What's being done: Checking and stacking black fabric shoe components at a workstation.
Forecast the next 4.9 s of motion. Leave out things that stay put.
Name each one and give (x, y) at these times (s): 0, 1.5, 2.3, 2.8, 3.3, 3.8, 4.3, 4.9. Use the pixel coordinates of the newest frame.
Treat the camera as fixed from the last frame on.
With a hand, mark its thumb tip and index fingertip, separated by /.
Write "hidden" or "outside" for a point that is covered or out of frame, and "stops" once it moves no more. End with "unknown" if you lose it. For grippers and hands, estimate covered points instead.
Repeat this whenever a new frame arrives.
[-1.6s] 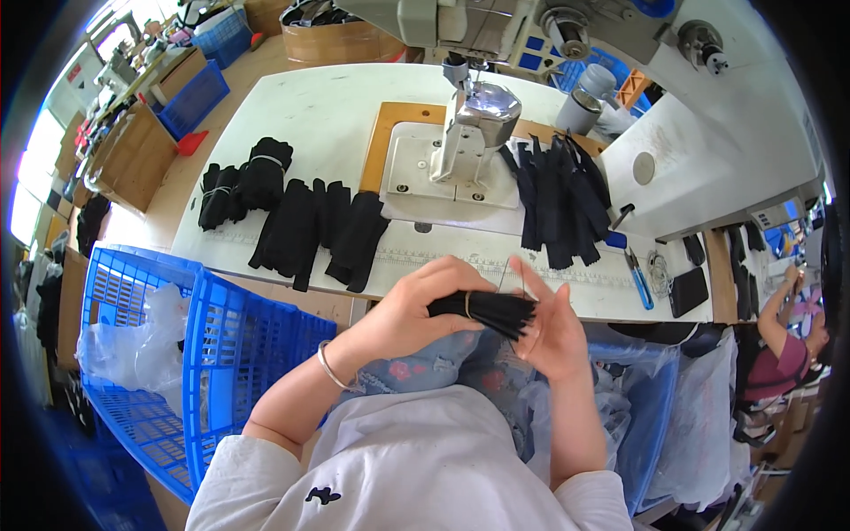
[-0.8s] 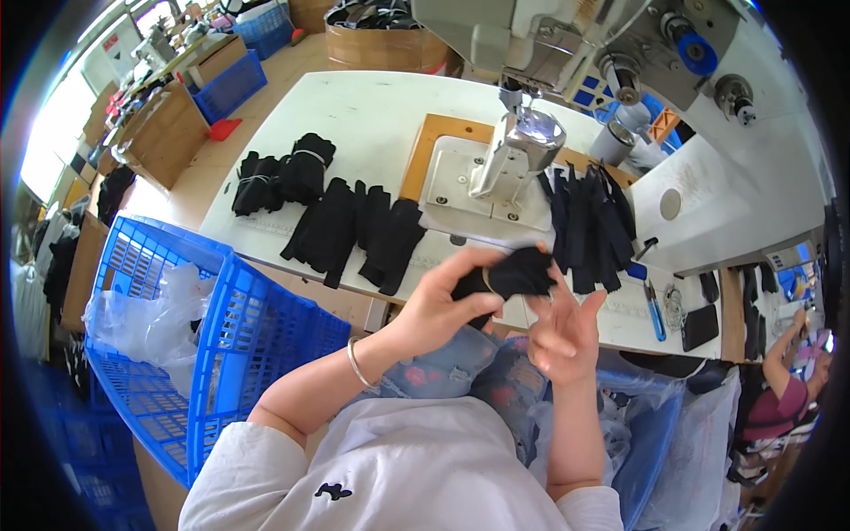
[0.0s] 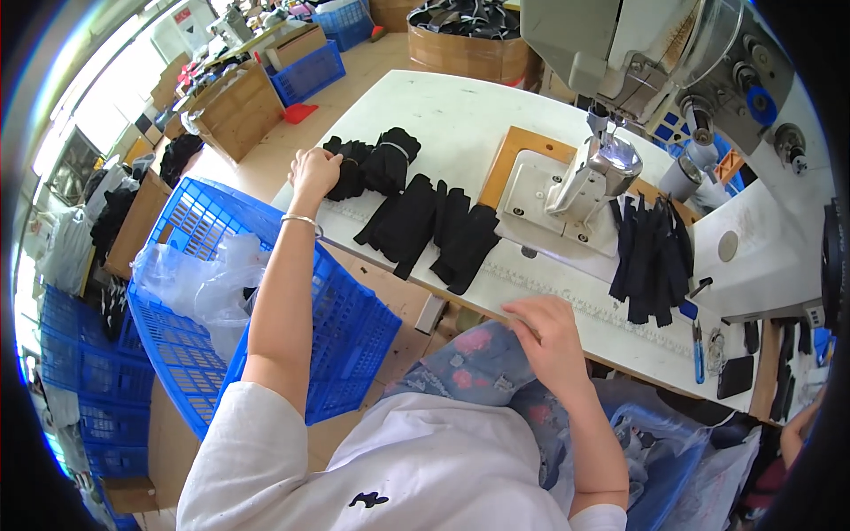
stack of black fabric strips: (466, 247) (595, 318) (559, 286) (551, 275) (548, 274) (532, 261) (538, 272) (539, 268)
left hand: (344, 157)/(329, 158) (524, 327)/(509, 256) (544, 279)/(555, 274) (560, 283)/(569, 276) (558, 285)/(564, 272) (543, 260)/(555, 254) (552, 278)/(559, 264) (549, 270)/(561, 262)
right hand: (516, 324)/(514, 312) (605, 302)/(599, 290) (559, 293)/(569, 273) (573, 288)/(603, 259) (581, 274)/(590, 255) (612, 278)/(612, 270) (568, 273)/(581, 250) (600, 286)/(607, 278)

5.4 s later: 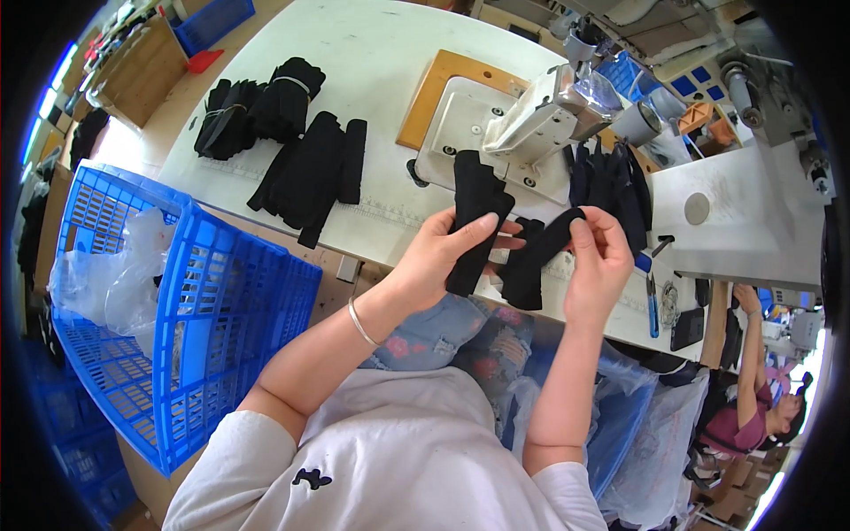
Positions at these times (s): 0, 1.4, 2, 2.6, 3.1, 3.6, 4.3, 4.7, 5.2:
stack of black fabric strips: (477, 219) (485, 232) (484, 239) (478, 235) (483, 232) (471, 197) (479, 229) (480, 230) (471, 221)
left hand: (489, 213)/(505, 214) (478, 206)/(499, 217) (499, 234)/(508, 230) (495, 226)/(509, 215) (472, 206)/(502, 221) (473, 212)/(469, 196) (484, 210)/(504, 218) (480, 212)/(502, 221) (472, 203)/(493, 207)
right hand: (567, 220)/(572, 214) (537, 213)/(555, 210) (497, 208)/(516, 174) (535, 232)/(532, 210) (505, 235)/(515, 214) (508, 234)/(522, 232) (530, 227)/(526, 212) (512, 225)/(522, 213) (561, 236)/(561, 215)

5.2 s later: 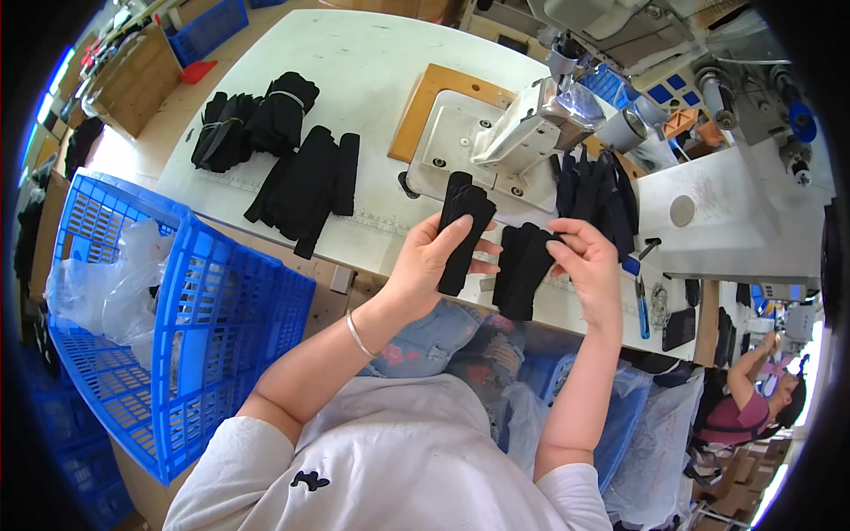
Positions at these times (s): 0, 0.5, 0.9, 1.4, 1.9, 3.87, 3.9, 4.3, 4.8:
stack of black fabric strips: (462, 231) (466, 238) (465, 231) (470, 236) (463, 233) (517, 273) stops
left hand: (463, 213)/(484, 216) (477, 227)/(492, 227) (464, 215)/(487, 214) (477, 227)/(495, 224) (464, 213)/(491, 217) (467, 221)/(490, 216) (467, 221)/(490, 216) (470, 221)/(487, 219) (487, 245)/(489, 252)
right hand: (550, 243)/(550, 223) (502, 232)/(512, 220) (544, 244)/(545, 235) (502, 231)/(513, 225) (554, 236)/(554, 226) (549, 230)/(549, 217) (551, 231)/(551, 219) (569, 240)/(564, 228) (539, 240)/(548, 222)

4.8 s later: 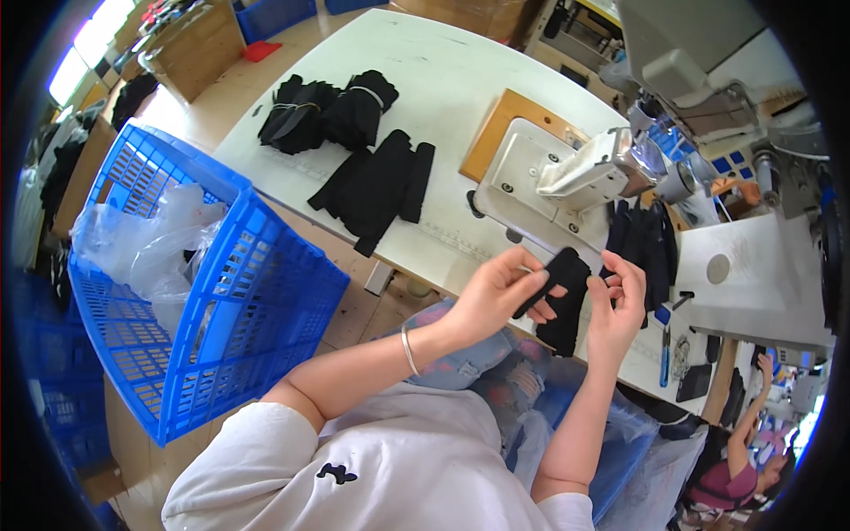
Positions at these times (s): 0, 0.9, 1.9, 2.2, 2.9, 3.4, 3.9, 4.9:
stack of black fabric strips: (563, 313) (563, 313) (563, 313) (563, 313) (565, 297) (577, 313) (572, 303) (564, 338)
single black fabric strip: hidden hidden (533, 303) (520, 287) (437, 206) stops
left hand: (542, 273)/(542, 279) (494, 167)/(499, 150) (535, 255)/(546, 270) (528, 245)/(532, 256) (562, 334)/(558, 314) (563, 326)/(562, 251) (576, 328)/(582, 310) (567, 373)/(563, 366)
right hand: (588, 276)/(599, 260) (571, 300)/(578, 295) (544, 284)/(564, 273) (560, 292)/(581, 291) (558, 275)/(570, 253) (564, 304)/(575, 260) (680, 336)/(683, 327) (621, 303)/(613, 317)

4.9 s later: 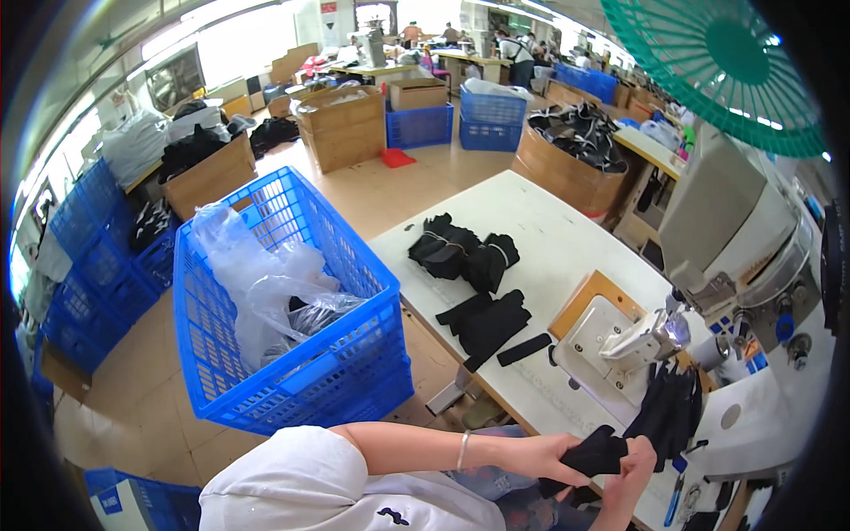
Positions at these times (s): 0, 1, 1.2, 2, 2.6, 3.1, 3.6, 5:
stack of black fabric strips: (590, 458) (575, 437) (555, 367) (453, 245) (463, 241) stops
stack of black fabric strips: (487, 325) (487, 325) (487, 325) (487, 325) (546, 356) (554, 369) (600, 385) (587, 397)
single black fabric strip: (525, 349) (525, 349) (523, 348) (518, 345) (550, 392) (550, 392) hidden hidden
left hand: (585, 482)/(583, 479) (548, 438)/(563, 419) (555, 380)/(559, 352) (470, 236)/(458, 219) (533, 369)/(536, 335) (532, 378)/(558, 363) (581, 407)/(594, 377) (589, 416)/(596, 398)
right hand: (642, 442)/(634, 453) (544, 477)/(583, 429) (539, 459)/(569, 422) (524, 362)/(526, 346) (561, 397)/(563, 390) (562, 395)/(565, 390) (606, 398)/(608, 394) (656, 415)/(665, 410)

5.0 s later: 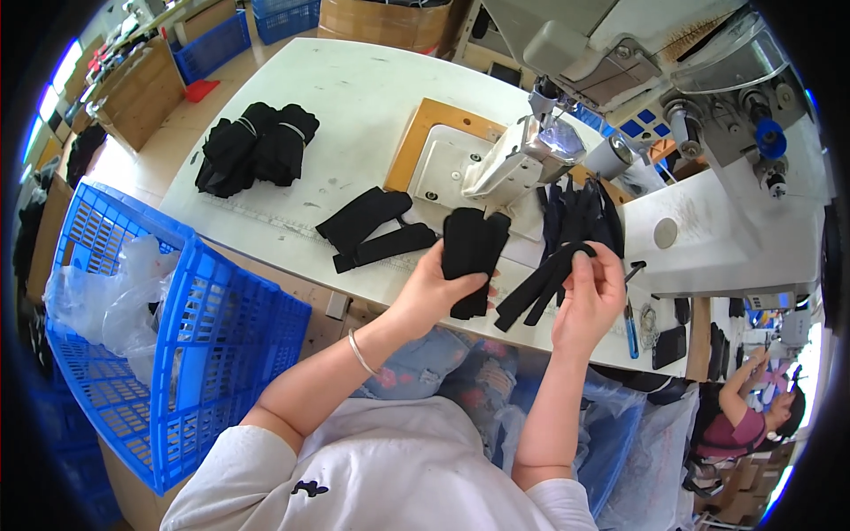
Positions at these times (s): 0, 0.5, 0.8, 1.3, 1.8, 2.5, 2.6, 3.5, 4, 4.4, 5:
stack of black fabric strips: (471, 259) (475, 264) (474, 264) (448, 250) (460, 255) (471, 268) (477, 269) (457, 258) (464, 259) (471, 260) (450, 256)
left hand: (486, 279)/(485, 253) (491, 278)/(489, 248) (490, 279)/(487, 247) (453, 244)/(463, 234) (463, 251)/(473, 237) (473, 270)/(482, 243) (479, 273)/(485, 243) (454, 243)/(475, 241) (470, 256)/(477, 238) (475, 270)/(479, 238) (450, 241)/(466, 235)
right hand: (573, 256)/(582, 247) (534, 247)/(534, 237) (514, 248)/(520, 244) (535, 250)/(534, 242) (524, 265)/(530, 253) (487, 246)/(491, 218) (491, 249)/(496, 230) (510, 261)/(512, 261) (526, 266)/(533, 248) (484, 260)/(500, 253) (507, 267)/(522, 267)

